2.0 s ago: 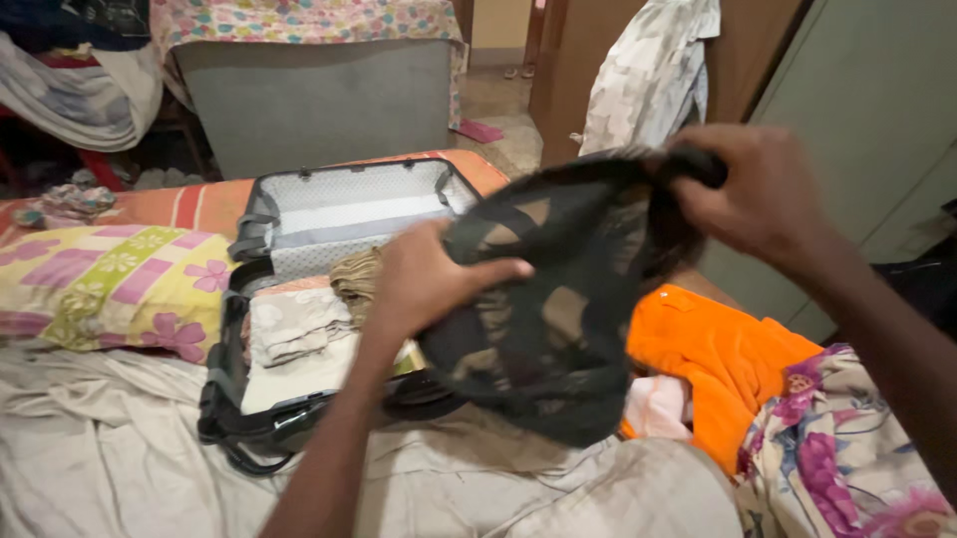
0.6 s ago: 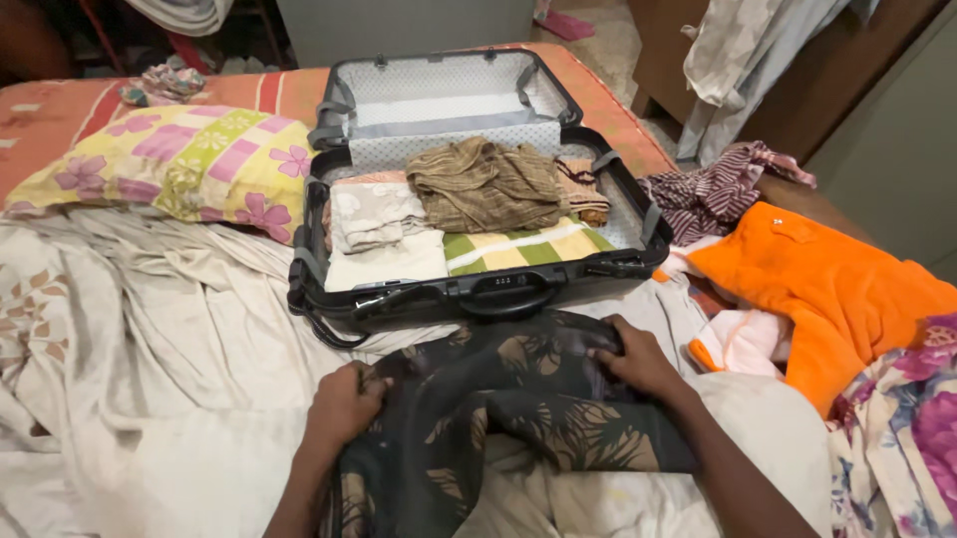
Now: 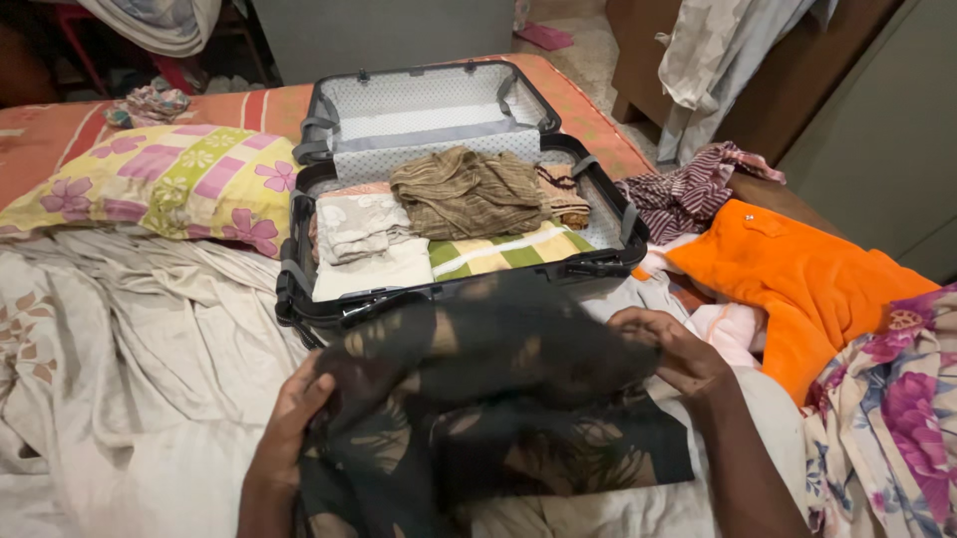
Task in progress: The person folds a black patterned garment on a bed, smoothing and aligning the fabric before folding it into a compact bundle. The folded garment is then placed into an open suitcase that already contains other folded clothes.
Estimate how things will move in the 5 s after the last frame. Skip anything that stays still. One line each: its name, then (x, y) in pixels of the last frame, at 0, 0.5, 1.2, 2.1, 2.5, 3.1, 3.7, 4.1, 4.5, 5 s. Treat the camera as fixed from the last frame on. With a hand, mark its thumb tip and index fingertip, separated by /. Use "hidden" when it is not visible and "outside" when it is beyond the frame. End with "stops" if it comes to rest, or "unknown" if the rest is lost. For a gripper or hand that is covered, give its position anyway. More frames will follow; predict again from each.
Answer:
black leaf-patterned garment: (486, 381) (507, 440) (462, 402) (472, 396) (484, 405) (512, 464) (507, 442) (507, 422) (500, 390) (485, 405)
left hand: (335, 374)/(349, 351) (378, 479)/(405, 447) (322, 354)/(318, 338) (347, 363)/(337, 361) (372, 394)/(360, 398) (392, 400)/(390, 395) (374, 403)/(369, 385) (350, 360)/(342, 352) (331, 297)/(314, 280) (377, 274)/(365, 270)
right hand: (659, 337)/(616, 326) (589, 425)/(564, 413) (593, 373)/(587, 356) (595, 331)/(595, 314) (587, 337)/(587, 326) (595, 346)/(594, 337) (620, 330)/(609, 318) (640, 298)/(634, 292) (671, 279)/(655, 271) (662, 297)/(643, 282)

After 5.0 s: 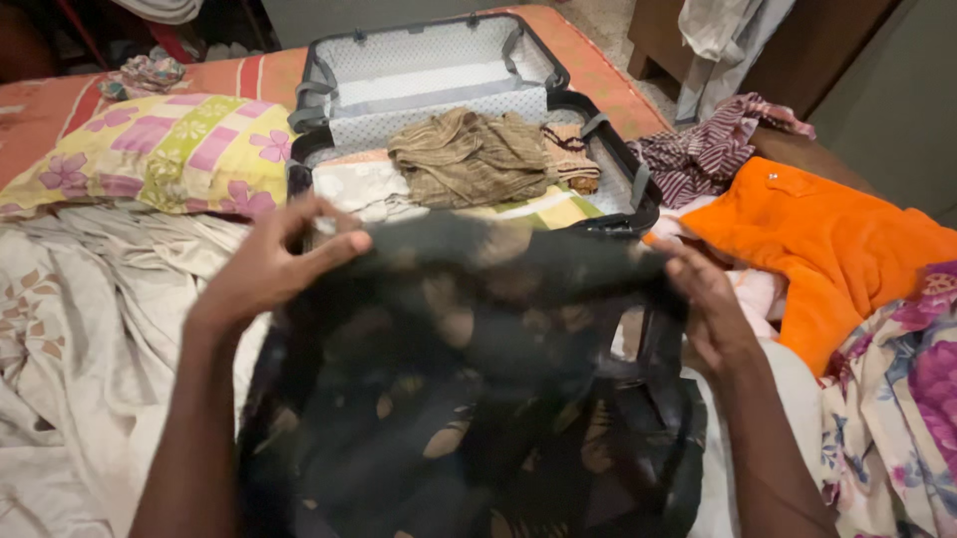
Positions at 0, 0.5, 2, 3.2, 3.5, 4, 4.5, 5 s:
black leaf-patterned garment: (478, 381) (498, 426) (495, 356) (484, 369) (489, 354) (493, 342) (501, 333) (502, 336)
left hand: (359, 246)/(347, 241) (453, 440)/(431, 392) (383, 274)/(314, 230) (406, 365)/(416, 368) (442, 381)/(425, 377) (410, 354)/(400, 372) (408, 382)/(393, 359) (339, 355)/(337, 334)
right hand: (670, 265)/(650, 249) (606, 290)/(604, 287) (631, 244)/(651, 234) (515, 370)/(523, 362) (533, 331)/(542, 319) (471, 465)/(435, 414) (579, 319)/(574, 300) (569, 389)/(553, 339)

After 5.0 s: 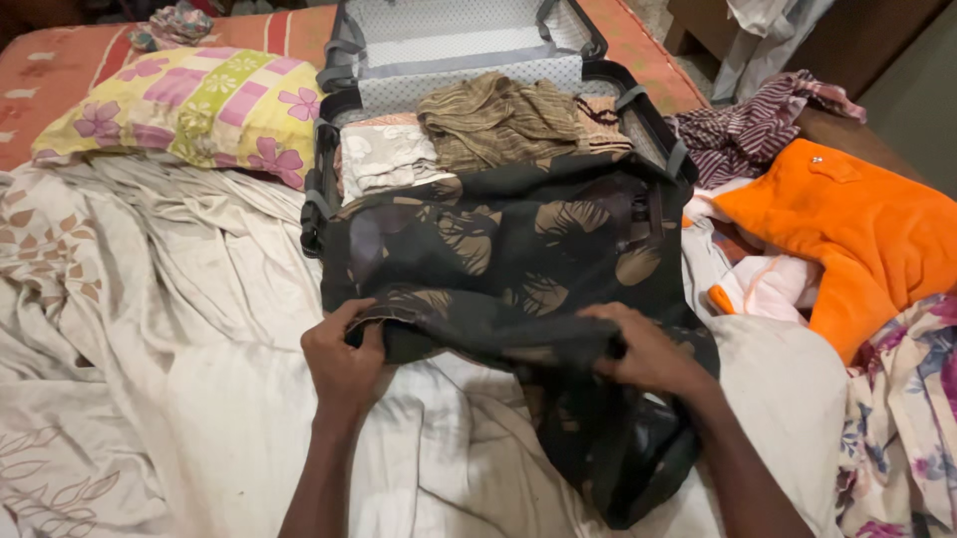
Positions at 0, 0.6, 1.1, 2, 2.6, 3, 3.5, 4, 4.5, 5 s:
black leaf-patterned garment: (531, 306) (530, 294) (598, 266) (594, 308) (571, 324) (539, 346) (551, 364) (516, 338) (559, 322) (530, 303)
left hand: (372, 316)/(370, 297) (416, 348)/(400, 314) (405, 321)/(405, 291) (427, 336)/(419, 335) (423, 282)/(416, 286) (365, 311)/(362, 331) (527, 297)/(503, 252) (398, 209)/(398, 216) (309, 205)/(307, 254) (341, 188)/(261, 160)
right hand: (594, 362)/(581, 312) (622, 308)/(622, 281) (794, 170)/(752, 173) (821, 344)/(772, 260) (676, 255)/(674, 261) (615, 273)/(627, 262) (570, 292)/(569, 271) (606, 312)/(605, 292) (802, 235)/(801, 217) (651, 163)/(678, 145)

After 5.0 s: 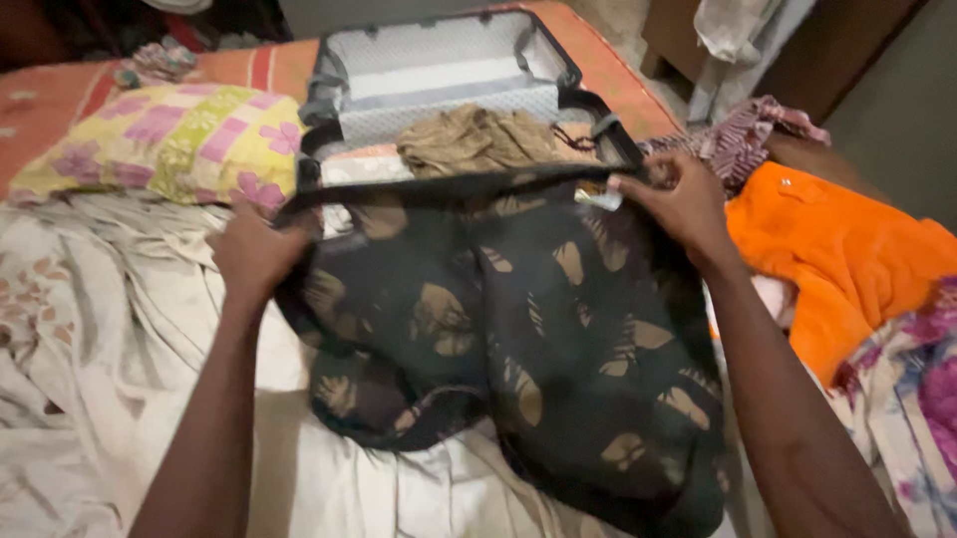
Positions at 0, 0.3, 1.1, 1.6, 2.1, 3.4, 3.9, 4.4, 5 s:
black leaf-patterned garment: (508, 329) (494, 329) (493, 329) (493, 325) (463, 299) (462, 287) (464, 281) (465, 261) (451, 285)
left hand: (318, 219)/(239, 194) (330, 280)/(285, 300) (242, 262)/(256, 303) (306, 311)/(318, 324) (172, 239)/(191, 232) (300, 367)/(320, 335) (305, 329)/(302, 315) (260, 306)/(250, 306) (177, 360)/(170, 359)
right hand: (621, 190)/(647, 172) (627, 255)/(653, 252) (717, 236)/(698, 237) (670, 302)/(665, 297) (699, 175)/(696, 168) (605, 286)/(625, 319) (573, 386)/(563, 338) (615, 343)/(616, 321) (703, 337)/(698, 322)

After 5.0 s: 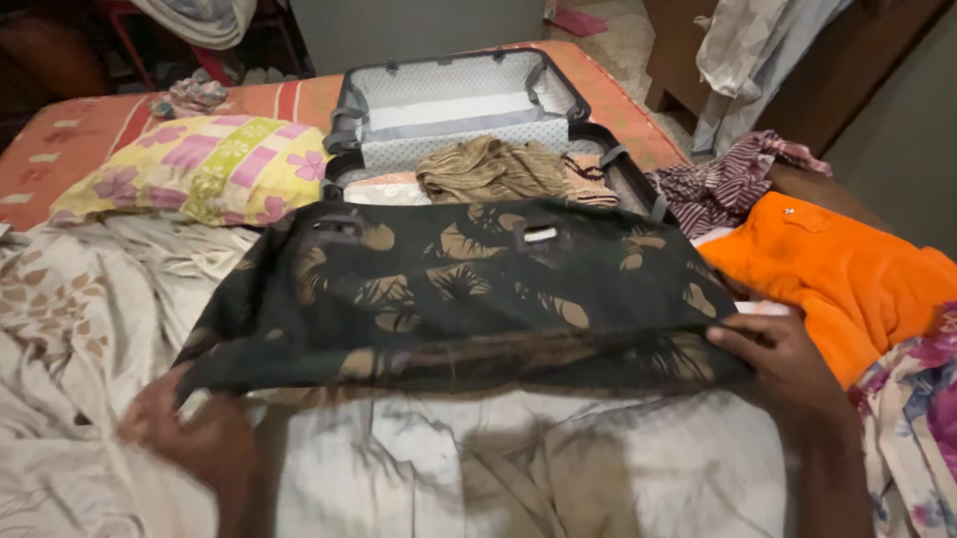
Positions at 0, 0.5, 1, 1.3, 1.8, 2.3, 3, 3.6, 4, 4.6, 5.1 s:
black leaf-patterned garment: (471, 299) (480, 377) (452, 374) (451, 367) (447, 352) (443, 356) (448, 338) (485, 438) (497, 456) (501, 457) (485, 458)
left hand: (209, 368)/(202, 366) (113, 443)/(118, 430) (202, 364)/(199, 365) (264, 321)/(258, 310) (259, 271)/(259, 271) (275, 272)/(267, 289) (221, 265)/(218, 258) (220, 381)/(219, 387) (271, 387)/(264, 391) (281, 380)/(270, 379) (495, 485)/(466, 422)
right hand: (718, 355)/(712, 339) (836, 426)/(843, 418) (707, 322)/(708, 324) (624, 312)/(621, 307) (628, 282)/(629, 275) (617, 299)/(617, 293) (681, 272)/(680, 263) (721, 331)/(730, 347) (678, 352)/(694, 361) (737, 386)/(744, 361) (576, 462)/(567, 407)

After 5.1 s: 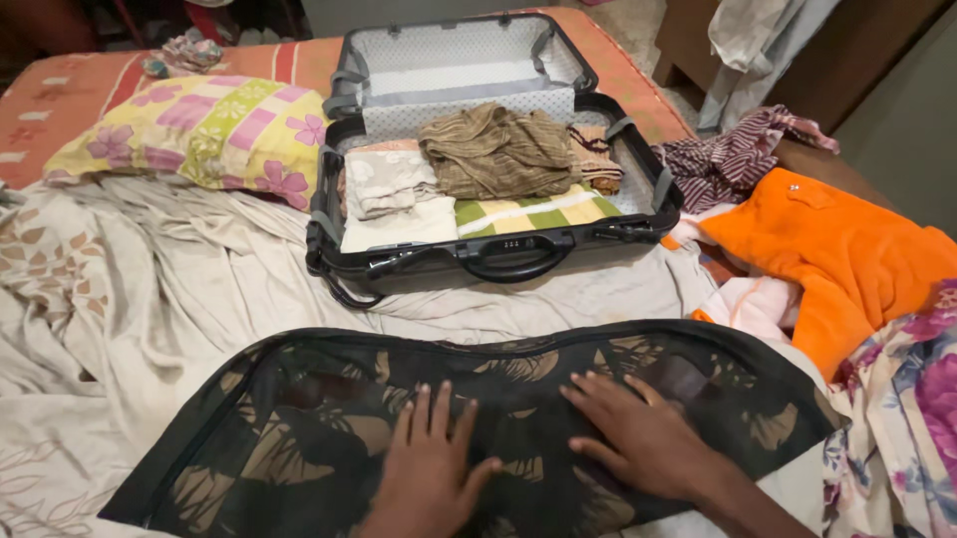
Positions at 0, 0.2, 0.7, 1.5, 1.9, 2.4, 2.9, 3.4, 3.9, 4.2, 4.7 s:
black leaf-patterned garment: (486, 433) (488, 438) (499, 446) (509, 448) (515, 441) (516, 442) (516, 441) (513, 455) (528, 446) stops
left hand: (495, 460)/(468, 398) (500, 477)/(465, 414) (505, 469)/(468, 417) (493, 454)/(470, 422) (484, 452)/(471, 421) (373, 430)/(357, 413) (377, 428)/(358, 410) (357, 432)/(339, 420) (351, 331)/(323, 333) (345, 322)/(325, 331) (346, 318)/(324, 332)
right hand: (576, 439)/(569, 385) (613, 413)/(595, 370) (577, 431)/(573, 384) (508, 448)/(497, 436) (483, 426)/(476, 417) (479, 426)/(472, 413) (471, 427)/(464, 414) (363, 428)/(363, 409) (399, 410)/(391, 403) (401, 405)/(393, 401) (409, 396)/(397, 399)

